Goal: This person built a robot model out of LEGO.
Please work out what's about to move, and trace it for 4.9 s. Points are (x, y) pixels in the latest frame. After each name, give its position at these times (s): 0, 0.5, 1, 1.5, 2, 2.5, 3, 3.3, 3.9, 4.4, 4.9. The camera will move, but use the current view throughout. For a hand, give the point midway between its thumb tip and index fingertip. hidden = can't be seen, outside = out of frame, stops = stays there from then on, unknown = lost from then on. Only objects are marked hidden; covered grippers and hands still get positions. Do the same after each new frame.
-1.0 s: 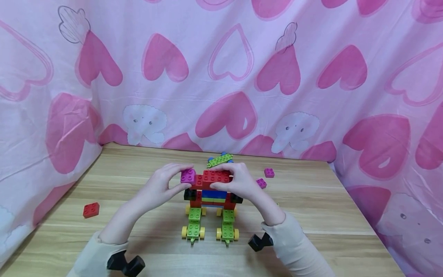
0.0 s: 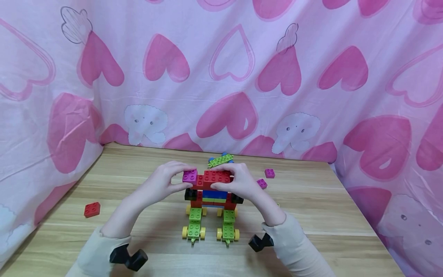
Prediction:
left hand: (193, 178) (193, 178) (193, 178) (194, 178) (190, 173) (178, 164) (172, 166) (172, 166) (173, 166) stops
right hand: (210, 178) (210, 179) (210, 178) (211, 178) (210, 179) (210, 179) (210, 179) (208, 177) (197, 176) stops

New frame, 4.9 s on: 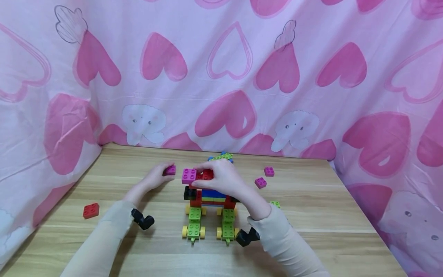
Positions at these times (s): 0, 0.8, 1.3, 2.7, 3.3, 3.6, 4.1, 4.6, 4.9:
magenta 2x2 building brick: (170, 170) (169, 171) (169, 165) (178, 170) stops
left hand: (173, 170) (172, 171) (172, 165) (182, 172) (185, 173) stops

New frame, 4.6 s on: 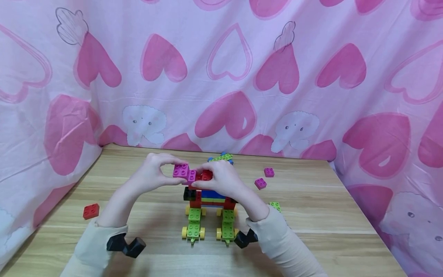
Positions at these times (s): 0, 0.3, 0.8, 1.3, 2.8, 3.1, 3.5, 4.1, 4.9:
left hand: (185, 173) (186, 174) (187, 174) (187, 175) (196, 167) (206, 165) (219, 169) (228, 178) (224, 180)
right hand: (192, 178) (192, 178) (193, 178) (193, 179) (221, 158) (244, 152) (254, 161) (259, 176) (259, 185)

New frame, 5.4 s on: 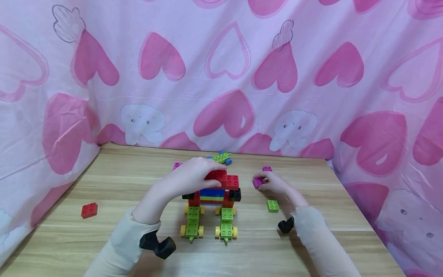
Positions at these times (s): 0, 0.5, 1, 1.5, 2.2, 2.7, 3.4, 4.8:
magenta 2x2 building brick: (258, 182) (256, 173) (250, 168) (245, 173) (242, 176) stops
left hand: (225, 179) (232, 175) (236, 178) (234, 180) stops
right hand: (257, 183) (254, 174) (249, 170) (244, 175) (240, 179) (238, 179) (237, 179) (249, 165)

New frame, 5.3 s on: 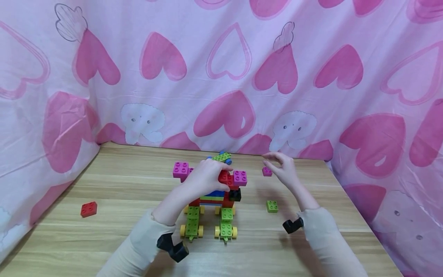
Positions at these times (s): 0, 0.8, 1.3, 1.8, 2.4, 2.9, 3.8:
magenta 2x2 building brick: (267, 172) (267, 172) (267, 171) (267, 171) (268, 172) (263, 165) (251, 161)
right hand: (266, 159) (269, 166) (268, 170) (267, 171) (268, 170) (263, 165) (251, 163)

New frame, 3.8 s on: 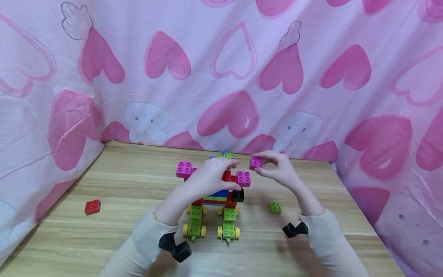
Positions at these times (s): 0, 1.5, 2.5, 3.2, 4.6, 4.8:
magenta 2x2 building brick: (256, 162) (253, 173) stops
right hand: (255, 164) (252, 174) stops

